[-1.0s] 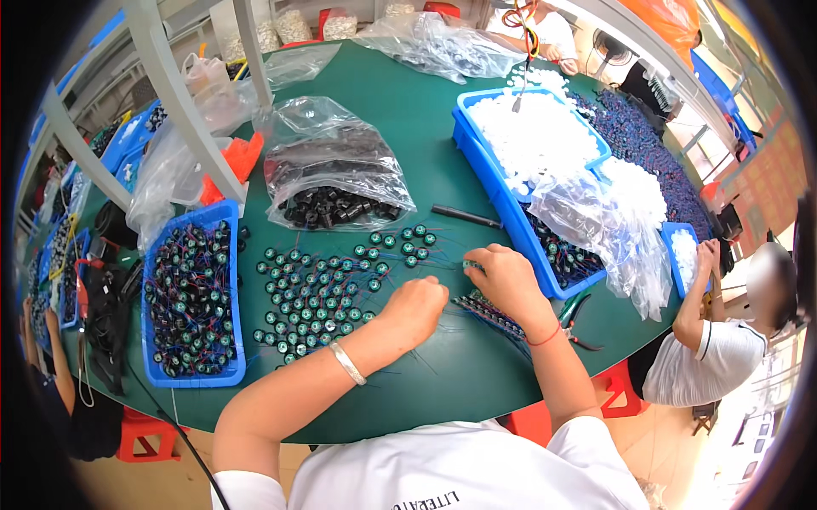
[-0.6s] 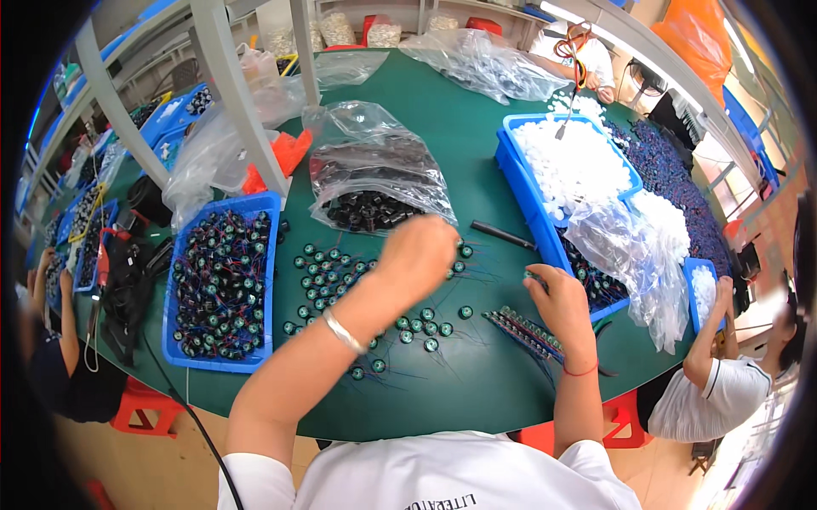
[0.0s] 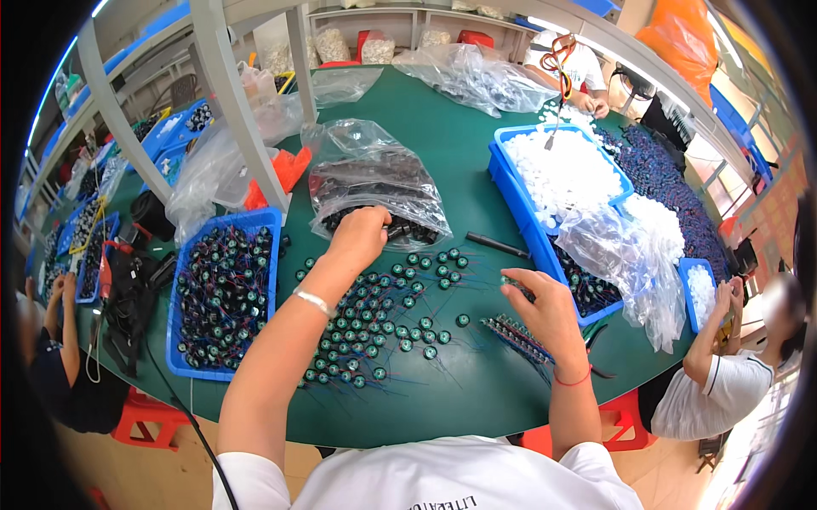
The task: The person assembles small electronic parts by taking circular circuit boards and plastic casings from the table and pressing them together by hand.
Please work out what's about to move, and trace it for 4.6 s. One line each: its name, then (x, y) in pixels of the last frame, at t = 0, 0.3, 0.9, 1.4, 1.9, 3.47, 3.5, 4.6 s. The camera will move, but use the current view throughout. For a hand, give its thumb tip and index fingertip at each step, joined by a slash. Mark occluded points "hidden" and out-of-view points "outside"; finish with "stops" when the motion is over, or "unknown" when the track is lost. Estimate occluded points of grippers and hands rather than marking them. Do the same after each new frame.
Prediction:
strip of round green circuit boards: (518, 287) (479, 285) (461, 323) (458, 336) (455, 322) (532, 299) (532, 298) (468, 317)
round black plastic casing: (386, 229) (440, 282) (427, 318) (424, 323) (423, 302) (452, 306) stops
round black plastic casing: hidden hidden hidden hidden hidden (390, 231) (390, 231) (426, 310)
left hand: (382, 234)/(381, 221) (431, 293)/(440, 263) (428, 337)/(427, 299) (424, 339)/(418, 310) (427, 306)/(423, 288) (384, 237)/(381, 223) (386, 236)/(382, 223) (412, 307)/(432, 290)
right hand: (508, 288)/(510, 273) (476, 295)/(476, 268) (460, 330)/(453, 306) (446, 339)/(441, 317) (452, 325)/(451, 306) (522, 298)/(525, 282) (521, 298)/(524, 282) (454, 320)/(452, 299)

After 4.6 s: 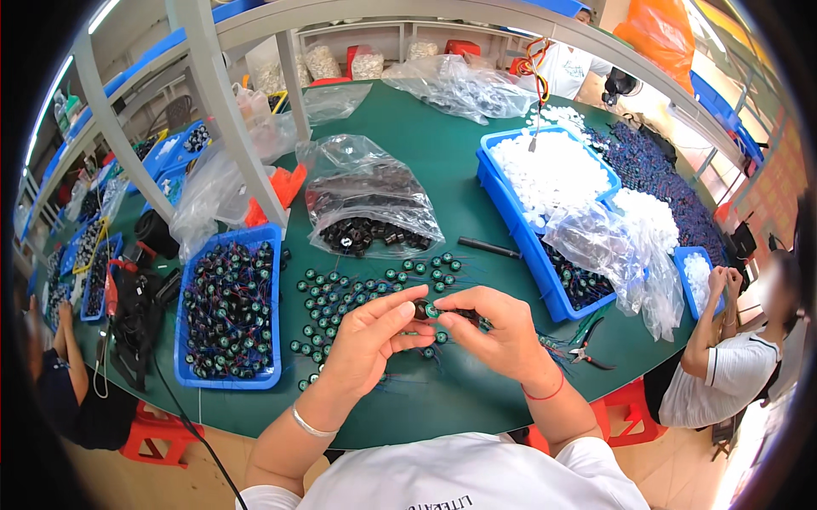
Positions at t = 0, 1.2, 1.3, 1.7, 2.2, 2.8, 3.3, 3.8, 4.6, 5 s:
strip of round green circuit boards: (460, 314) (444, 319) (440, 317) (467, 311) (413, 246) (389, 292) (386, 330) (393, 326) (390, 343) (385, 349)
round black plastic casing: (420, 310) (422, 317) (419, 309) (338, 322) (324, 394) hidden hidden hidden hidden hidden
round black plastic casing: hidden hidden hidden hidden (404, 245) (360, 303) (361, 330) (366, 341) (370, 338) (372, 346)
left hand: (406, 307)/(424, 291) (419, 316)/(427, 305) (421, 314)/(425, 299) (332, 329)/(334, 313) (326, 401)/(319, 389) (344, 336)/(339, 306) (352, 335)/(360, 313) (350, 348)/(365, 323) (353, 345)/(367, 325) (365, 348)/(370, 329)
right hand: (447, 318)/(443, 298) (439, 326)/(435, 306) (439, 325)/(434, 304) (451, 314)/(450, 296) (407, 252)/(410, 242) (371, 303)/(368, 285) (371, 338)/(360, 318) (383, 339)/(372, 315) (385, 346)/(365, 329) (389, 355)/(369, 339)

